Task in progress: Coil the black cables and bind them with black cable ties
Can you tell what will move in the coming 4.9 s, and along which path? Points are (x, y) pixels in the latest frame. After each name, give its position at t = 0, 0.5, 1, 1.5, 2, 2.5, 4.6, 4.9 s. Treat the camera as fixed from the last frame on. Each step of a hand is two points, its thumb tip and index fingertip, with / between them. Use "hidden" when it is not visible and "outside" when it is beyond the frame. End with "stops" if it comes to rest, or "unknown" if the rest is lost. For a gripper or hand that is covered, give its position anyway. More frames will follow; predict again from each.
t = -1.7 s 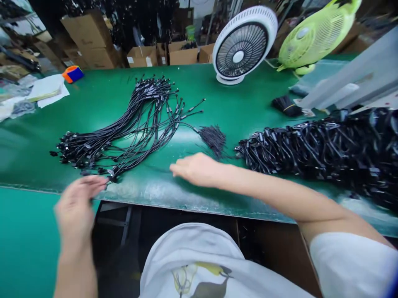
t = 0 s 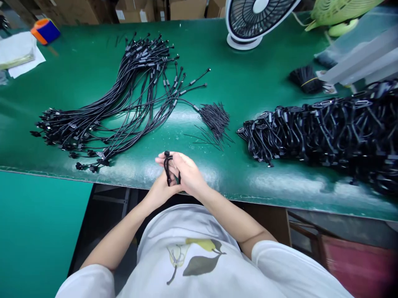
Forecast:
black cable: (170, 172) (181, 177) (189, 175) (180, 161) (182, 160) (180, 180) (173, 151) (178, 180)
left hand: (185, 186)/(177, 179) (185, 177)/(187, 185) (192, 176)/(189, 184) (186, 166)/(187, 172) (185, 164)/(185, 161) (184, 175)/(182, 183) (174, 168)/(176, 151) (181, 186)/(188, 189)
right hand: (175, 151)/(166, 156) (178, 144)/(173, 155) (190, 148)/(185, 155) (228, 140)/(227, 141) (187, 170)/(187, 174) (184, 181)/(188, 180) unknown

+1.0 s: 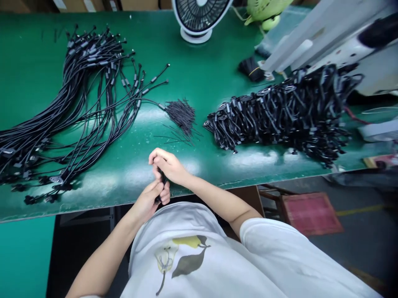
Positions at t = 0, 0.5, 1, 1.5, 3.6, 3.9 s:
black cable: (162, 182) (151, 169) (154, 166) (155, 188) (142, 159) (153, 189)
left hand: (164, 182)/(165, 189) (157, 173)/(161, 177) (156, 170)/(159, 165) (158, 181)/(158, 190) (147, 176)/(146, 157) (156, 195)/(165, 195)
right hand: (155, 155)/(154, 161) (196, 136)/(195, 137) (161, 176)/(163, 178) (158, 188)/(164, 185) unknown

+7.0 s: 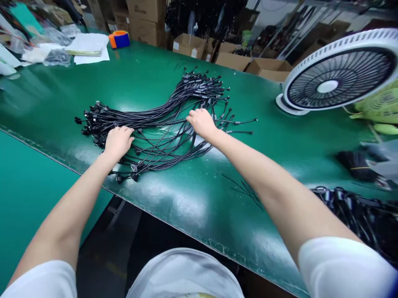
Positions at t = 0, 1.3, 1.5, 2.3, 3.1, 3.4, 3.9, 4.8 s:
black cable: (162, 125) (176, 105) (194, 223) (191, 194) (210, 224) (207, 233) (218, 251) (233, 254)
right hand: (190, 120)/(189, 123) (269, 142)/(255, 141) (213, 228)/(207, 218) (255, 243)/(234, 231) (240, 223)/(220, 215) (225, 217)/(214, 220) (218, 209)/(213, 215) (246, 204)/(227, 221)

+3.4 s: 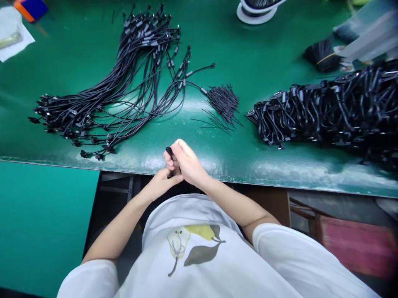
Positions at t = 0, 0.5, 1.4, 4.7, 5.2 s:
black cable: (172, 164) (179, 171) (188, 168) hidden hidden
left hand: (185, 175)/(182, 175) (179, 174)/(184, 181) (186, 169)/(191, 179) unknown
right hand: (172, 142)/(173, 152) (165, 139)/(172, 148) (186, 125)/(179, 147) unknown

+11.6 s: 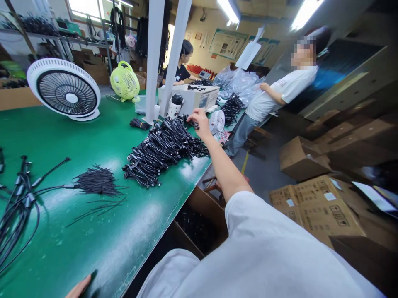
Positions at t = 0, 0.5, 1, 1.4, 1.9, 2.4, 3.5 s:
black cable: (192, 122) (183, 130) hidden hidden hidden hidden hidden
pile of coiled black cables: (160, 149) (160, 149) (160, 149) (170, 146) (174, 140) (175, 144) (175, 144)
right hand: (191, 121)/(186, 122) (190, 134)/(184, 126) (194, 132)/(195, 125) (190, 149)/(191, 140) (192, 145)/(193, 137) (195, 147)/(197, 138) unknown

